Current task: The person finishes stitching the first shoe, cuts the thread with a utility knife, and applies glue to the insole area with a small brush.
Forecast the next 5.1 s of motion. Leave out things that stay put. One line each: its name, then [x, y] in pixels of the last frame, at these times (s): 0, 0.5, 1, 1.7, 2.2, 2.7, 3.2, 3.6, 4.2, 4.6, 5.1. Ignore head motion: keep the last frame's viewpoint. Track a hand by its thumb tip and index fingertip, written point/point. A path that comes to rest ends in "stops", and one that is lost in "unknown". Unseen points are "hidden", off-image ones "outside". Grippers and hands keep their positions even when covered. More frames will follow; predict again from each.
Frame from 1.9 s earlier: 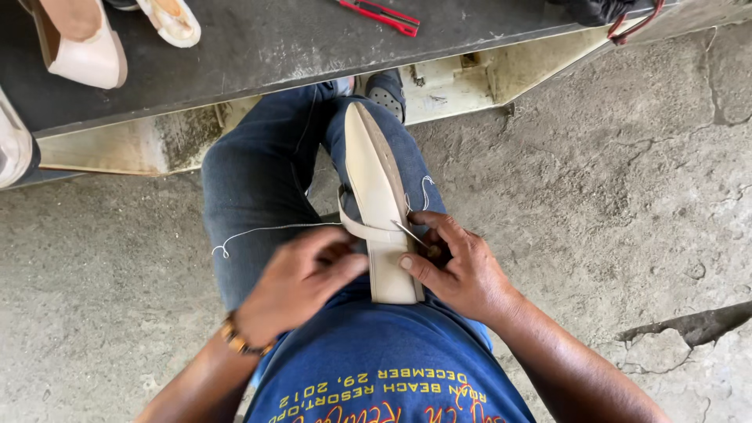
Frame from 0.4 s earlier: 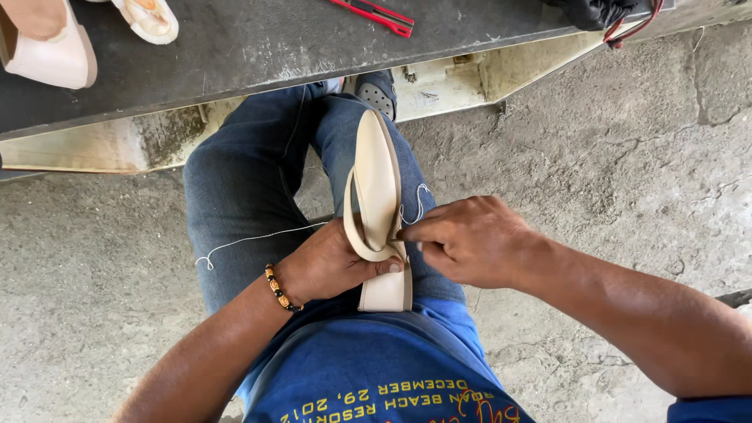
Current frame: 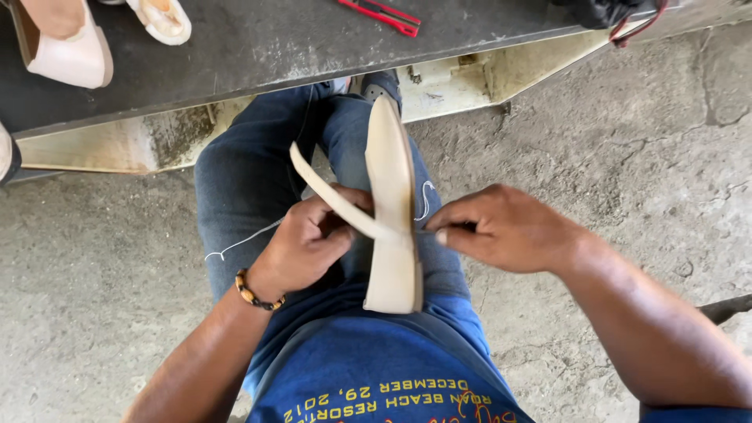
cream flat shoe with strap: [392, 207] [397, 209] [399, 209] [391, 210] [394, 210] [391, 210] [378, 208] [372, 210] stops
stitching awl with wooden handle: [428, 230] [434, 238] [429, 238] hidden hidden hidden [471, 232] [432, 240] [430, 231] [418, 233] [428, 247]
white stitching thread: [268, 228] [349, 248] [353, 250] [297, 247] [348, 266] [296, 236] [424, 232] [283, 246] [407, 228] [407, 217] [407, 230]
left hand: [357, 229]/[371, 203] [325, 261]/[332, 255] [332, 262]/[338, 263] [391, 231]/[400, 229] [323, 290]/[335, 293] [382, 248]/[402, 229] [396, 270]/[390, 226] [355, 249]/[363, 247] [372, 286]/[350, 250] [372, 265]/[361, 267] [374, 273]/[365, 275]
right hand: [437, 228]/[427, 231] [442, 238]/[441, 238] [437, 236]/[434, 240] [422, 240]/[431, 247] [425, 239]/[431, 246] [421, 239]/[444, 248] [448, 257]/[445, 268] [393, 274]/[424, 259] [436, 244]/[432, 226] [424, 241]/[412, 228] [433, 251]/[421, 246]

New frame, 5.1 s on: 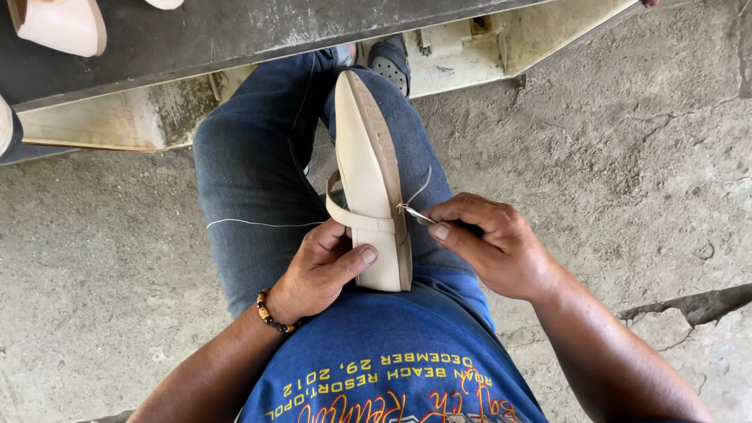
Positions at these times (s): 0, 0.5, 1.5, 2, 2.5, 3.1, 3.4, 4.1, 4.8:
stitching awl with wooden handle: [430, 221] [520, 216] [420, 201] [446, 202] [416, 206] [405, 216] [487, 175] [413, 234] [425, 228]
white stitching thread: [409, 204] [406, 193] [401, 203] [413, 199] [315, 243] [320, 231] [416, 200] [294, 223] [294, 223]
left hand: [375, 249]/[366, 251] [371, 246]/[375, 223] [367, 243]/[379, 226] [366, 245]/[375, 244] [232, 257]/[250, 272] [315, 227]/[300, 245] [376, 241]/[381, 232] [366, 244]/[372, 230] [390, 243]/[410, 224]
right hand: [435, 225]/[423, 221] [526, 197]/[525, 154] [412, 208]/[405, 183] [429, 209]/[414, 185] [376, 236]/[416, 219] [375, 233]/[399, 217] [457, 193]/[465, 171] [425, 246]/[404, 224] [454, 235]/[422, 222]

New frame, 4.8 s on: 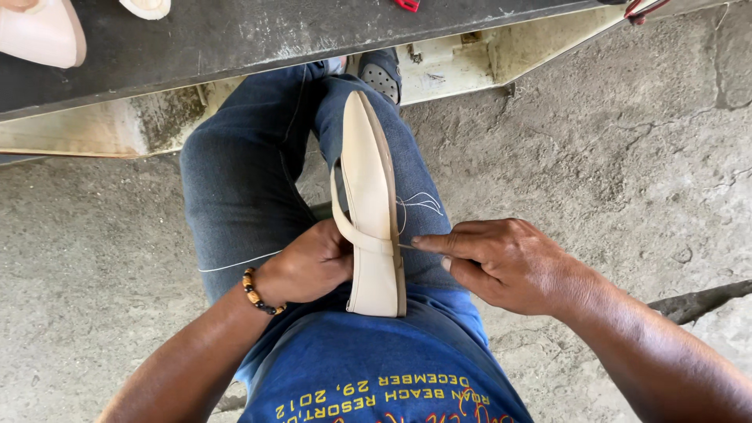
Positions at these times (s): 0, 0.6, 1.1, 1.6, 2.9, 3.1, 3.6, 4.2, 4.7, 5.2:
cream flat shoe with strap: [372, 206] [386, 212] [386, 213] [390, 209] [401, 201] [398, 204] [398, 204] [381, 204] [377, 200] [374, 200]
stitching awl with wooden handle: [418, 248] [401, 245] [401, 250] hidden hidden hidden hidden [421, 235] [419, 249] [417, 254]
white stitching thread: [407, 204] [407, 204] [407, 204] [407, 204] [369, 260] [349, 268] [290, 257] [291, 262] [311, 221] [296, 226]
left hand: [383, 261]/[403, 242] [392, 268]/[399, 247] [391, 266]/[395, 246] [396, 270]/[405, 235] [342, 272]/[346, 275] [329, 268]/[336, 262] [386, 250]/[400, 240] [395, 264]/[395, 229] [267, 212]/[260, 219] [368, 255]/[349, 260]
right hand: [447, 255]/[415, 242] [430, 246]/[405, 247] [428, 254]/[397, 249] [426, 246]/[407, 245] [437, 240]/[443, 241] [434, 243]/[439, 243] [422, 237]/[427, 243] [409, 272]/[420, 263] [381, 280]/[413, 267] [421, 264]/[414, 257]

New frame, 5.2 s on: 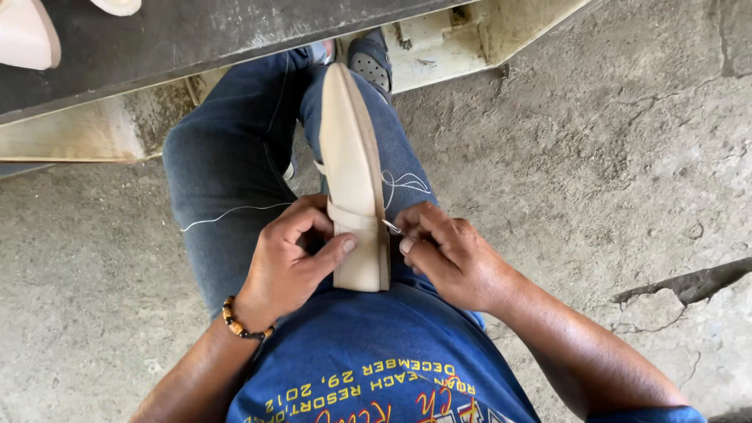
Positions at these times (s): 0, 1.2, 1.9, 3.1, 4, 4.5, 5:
cream flat shoe with strap: [355, 180] [346, 184] [348, 183] [349, 185] [358, 182] [370, 185] [377, 190]
stitching awl with wooden handle: [402, 233] [505, 225] [474, 229] [425, 232] [402, 236] stops
white stitching thread: [270, 206] [407, 218] [396, 230] [391, 235] [263, 224] stops
left hand: [352, 236]/[333, 242] [338, 242]/[316, 253] [335, 238]/[336, 256] [349, 251]/[351, 242] [342, 254]/[352, 254] [383, 246]/[400, 228] [379, 251]/[374, 248]
right hand: [407, 242]/[399, 236] [476, 229]/[452, 219] [460, 236]/[457, 276] [441, 243]/[416, 225] [434, 248]/[407, 232] [438, 241]/[404, 231] [423, 241]/[386, 226]

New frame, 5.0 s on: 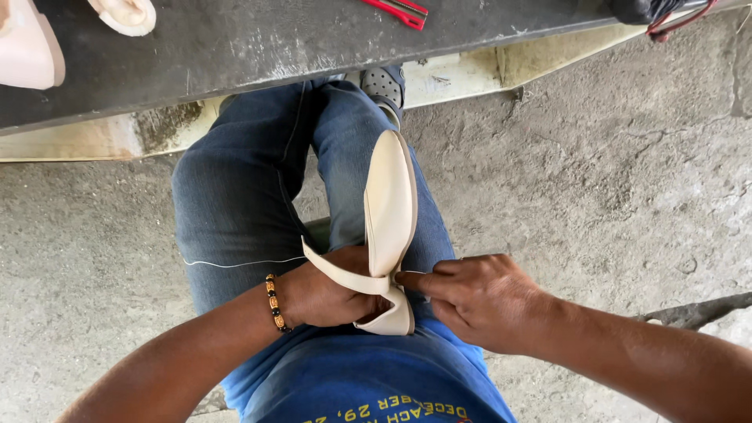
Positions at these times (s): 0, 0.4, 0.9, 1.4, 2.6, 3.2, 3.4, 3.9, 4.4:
cream flat shoe with strap: [389, 233] [391, 236] [394, 230] [400, 230] [367, 229] [374, 230] [371, 230] [359, 233] [352, 229]
stitching awl with wooden handle: [416, 285] [417, 283] [418, 281] [425, 268] [411, 287] [426, 289] [428, 283] [578, 305] [419, 268]
white stitching thread: [276, 261] [276, 261] [346, 305] [280, 281] [275, 245] [291, 259] [409, 272] [415, 281] [395, 264]
left hand: [387, 297]/[383, 293] [388, 293]/[384, 290] [312, 334]/[320, 338] [376, 287]/[384, 280] [212, 240]/[184, 273] [374, 314]/[351, 313] [372, 315]/[352, 315] [367, 312]/[365, 308] [360, 305]/[364, 280]
right hand: [434, 294]/[397, 274] [419, 295]/[399, 280] [424, 284]/[433, 287] [423, 282]/[441, 293] [384, 321]/[415, 311] [437, 294]/[426, 287] [443, 292]/[430, 282] [593, 303]/[573, 289] [410, 282]/[414, 291]

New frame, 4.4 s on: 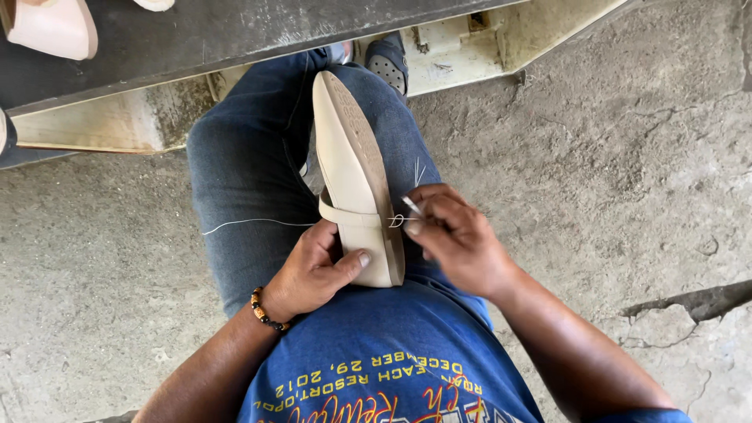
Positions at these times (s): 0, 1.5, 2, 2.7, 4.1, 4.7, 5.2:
cream flat shoe with strap: [356, 182] [364, 186] [368, 182] [379, 180] [377, 182] [369, 174] [370, 179]
stitching awl with wooden handle: [419, 213] [494, 193] [426, 250] [408, 238] [450, 223] [424, 233] [423, 229]
white stitching thread: [398, 220] [411, 227] [415, 212] [415, 212] [420, 214] [313, 207] [314, 215]
left hand: [365, 255]/[369, 232] [372, 267]/[372, 257] [385, 262]/[391, 248] [400, 261]/[409, 218] [385, 263]/[393, 225] [297, 212]/[294, 221] [289, 210]/[273, 169]
right hand: [411, 225]/[416, 236] [487, 199]/[478, 193] [442, 259]/[417, 238] [441, 244]/[408, 240] [410, 253]/[454, 227] [392, 262]/[419, 245] [437, 231]/[427, 228]

